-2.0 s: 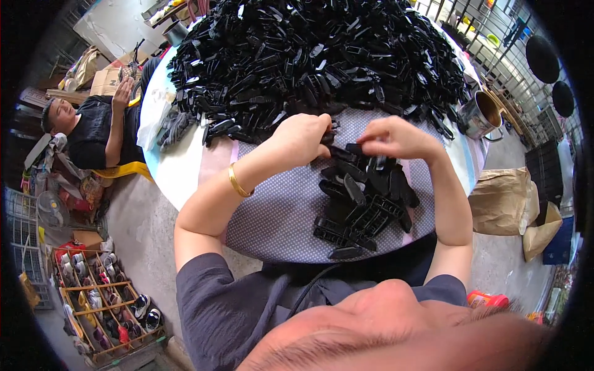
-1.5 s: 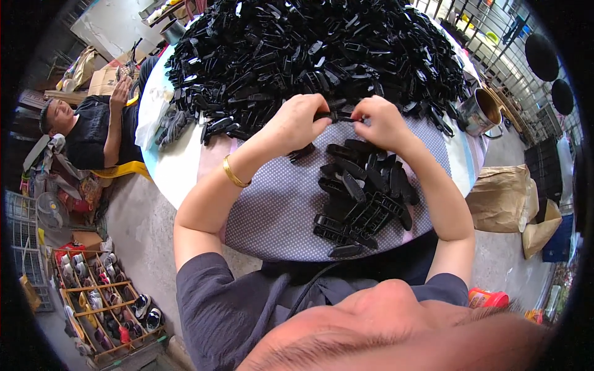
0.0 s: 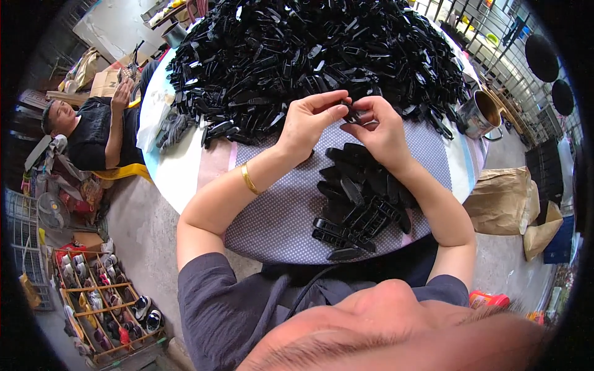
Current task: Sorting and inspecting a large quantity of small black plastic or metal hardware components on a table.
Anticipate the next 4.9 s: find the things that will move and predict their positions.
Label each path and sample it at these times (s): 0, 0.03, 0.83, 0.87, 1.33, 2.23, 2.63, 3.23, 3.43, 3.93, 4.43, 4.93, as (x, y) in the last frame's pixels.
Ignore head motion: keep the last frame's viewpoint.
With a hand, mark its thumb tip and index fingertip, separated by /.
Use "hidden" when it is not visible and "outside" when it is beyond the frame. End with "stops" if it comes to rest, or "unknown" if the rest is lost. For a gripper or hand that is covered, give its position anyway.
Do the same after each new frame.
black plastic clip: (350, 111) (351, 111) (354, 138) (354, 140) (356, 144) hidden hidden hidden hidden hidden hidden hidden
black plastic clip: (306, 159) (306, 159) (305, 153) (306, 153) (334, 117) (341, 114) (343, 115) (362, 143) stops
black plastic clip: hidden hidden hidden hidden hidden hidden hidden hidden hidden (332, 118) (345, 123) (337, 117)
left hand: (343, 111)/(344, 92) (343, 110)/(344, 92) (309, 160)/(310, 134) (304, 162)/(305, 140) (333, 132)/(328, 116) (330, 115)/(338, 106) (337, 115)/(343, 103) (350, 151)/(362, 128) (354, 156)/(366, 139) (324, 125)/(327, 112) (341, 130)/(342, 117) (336, 117)/(341, 106)
right hand: (348, 120)/(351, 108) (348, 121)/(350, 108) (364, 142)/(351, 132) (363, 145)/(350, 135) (348, 118)/(340, 102) (347, 126)/(352, 117) (341, 127)/(349, 116) (376, 107)/(376, 96) (419, 95)/(419, 90) (428, 110)/(422, 99) (371, 106)/(370, 99) (420, 128)/(416, 112)

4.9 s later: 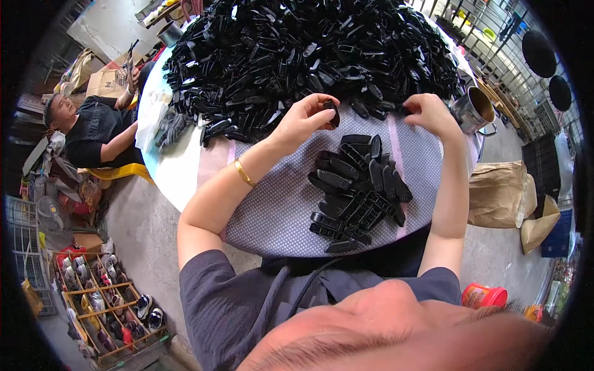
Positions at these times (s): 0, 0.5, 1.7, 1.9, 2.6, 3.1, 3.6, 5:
black plastic clip: (332, 114) (332, 115) (339, 107) (344, 108) (342, 133) hidden hidden hidden
black plastic clip: hidden hidden hidden hidden hidden (314, 105) (329, 106) (339, 106)
left hand: (331, 114)/(337, 103) (331, 116)/(334, 104) (332, 114)/(335, 98) (334, 110)/(338, 95) (339, 124)/(348, 103) (298, 121)/(314, 114) (332, 113)/(336, 99) (336, 118)/(336, 100)
right hand: (414, 123)/(410, 108) (415, 114)/(417, 103) (342, 119)/(344, 104) (341, 117)/(345, 103) (368, 104)/(364, 93) (373, 112)/(369, 103) (363, 111)/(366, 110) (346, 118)/(343, 100)

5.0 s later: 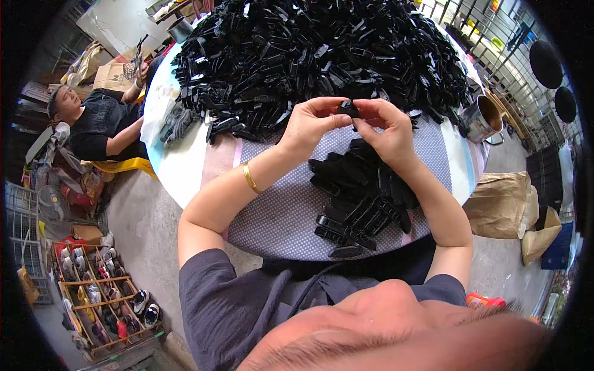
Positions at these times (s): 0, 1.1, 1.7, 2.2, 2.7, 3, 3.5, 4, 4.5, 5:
black plastic clip: hidden hidden hidden (334, 132) (347, 124) (348, 114) (351, 112) (352, 113) hidden hidden
left hand: (346, 121)/(346, 102) (338, 107)/(350, 98) (333, 131)/(342, 119) (332, 138)/(333, 123) (346, 135)/(348, 119) (346, 122)/(350, 108) (344, 118)/(347, 101) (338, 108)/(349, 98) (363, 191)/(382, 171) (364, 124)/(371, 114)
right hand: (356, 121)/(353, 103) (350, 134)/(351, 116) (412, 99)/(408, 92) (412, 81)/(421, 72) (405, 85)/(402, 72) (369, 101)/(362, 96) (360, 110)/(354, 109) (350, 127)/(354, 120) (446, 87)/(450, 79) (430, 77)/(432, 71)

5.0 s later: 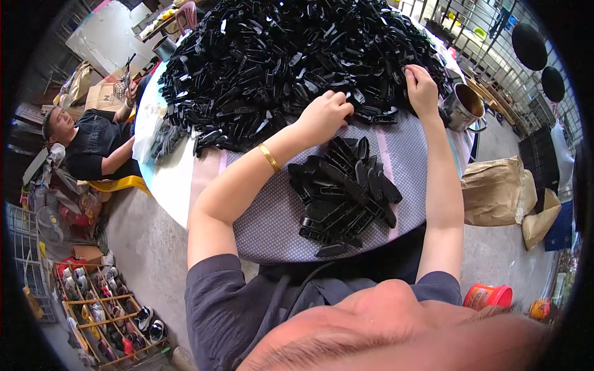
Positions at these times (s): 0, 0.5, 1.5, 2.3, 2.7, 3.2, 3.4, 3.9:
black plastic clip: (345, 121) (343, 103) (350, 101) (352, 100) hidden hidden hidden hidden
black plastic clip: hidden hidden hidden hidden hidden (367, 117) (363, 116) (348, 95)
left hand: (343, 125)/(349, 114) (343, 113)/(340, 100) (345, 110)/(348, 96) (336, 92)/(346, 82) (351, 107)/(359, 96) (363, 125)/(369, 112) (357, 126)/(359, 112) (341, 102)/(345, 88)
right hand: (406, 72)/(407, 65) (365, 120)/(358, 109) (359, 101)/(352, 93) (343, 112)/(342, 108) (370, 122)/(373, 103) (401, 113)/(394, 98) (395, 109)/(384, 94) (359, 91)/(350, 93)

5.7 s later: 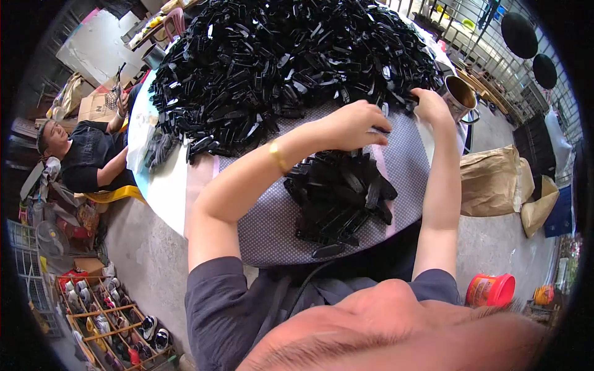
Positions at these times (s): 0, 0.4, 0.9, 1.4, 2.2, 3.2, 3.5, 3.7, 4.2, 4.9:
black plastic clip: hidden (367, 126) (337, 104) (341, 103) (334, 105) (334, 95) (340, 97) hidden hidden hidden
black plastic clip: hidden hidden hidden hidden hidden hidden hidden hidden (356, 135) (335, 109)
left hand: (381, 144)/(388, 130) (359, 135)/(364, 123) (338, 111)/(340, 98) (341, 112)/(343, 96) (325, 92)/(330, 96) (323, 88)/(334, 81) (330, 92)/(341, 85) (360, 134)/(368, 117) (353, 139)/(355, 127) (337, 121)/(337, 109)
right hand: (422, 109)/(413, 93) (388, 113)/(386, 102) (381, 91)/(385, 79) (351, 109)/(336, 83) (343, 105)/(338, 97) (334, 110)/(330, 99) (336, 113)/(332, 101) (378, 105)/(371, 93) (390, 107)/(391, 101) (383, 92)/(382, 84)

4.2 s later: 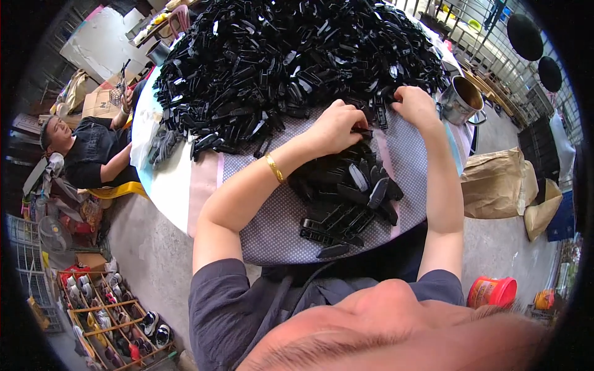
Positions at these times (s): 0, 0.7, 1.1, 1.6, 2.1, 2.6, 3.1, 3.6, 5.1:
black plastic clip: (363, 134) (341, 107) (332, 89) (341, 110) (342, 91) (349, 94) hidden hidden hidden
black plastic clip: hidden hidden hidden hidden hidden hidden (355, 118) (365, 89) (357, 141)
left hand: (359, 138)/(362, 126) (344, 120)/(344, 108) (335, 92)/(340, 85) (336, 96)/(349, 102) (345, 92)/(348, 94) (337, 87)/(347, 80) (361, 157)/(365, 147) (351, 115)/(357, 97) (358, 119)/(366, 103)
right hand: (397, 106)/(397, 100) (389, 91)/(389, 83) (356, 96)/(352, 83) (348, 111)/(345, 101) (348, 100)/(353, 95) (342, 110)/(342, 101) (348, 120)/(352, 111) (372, 80)/(364, 69) (383, 113)/(381, 93)

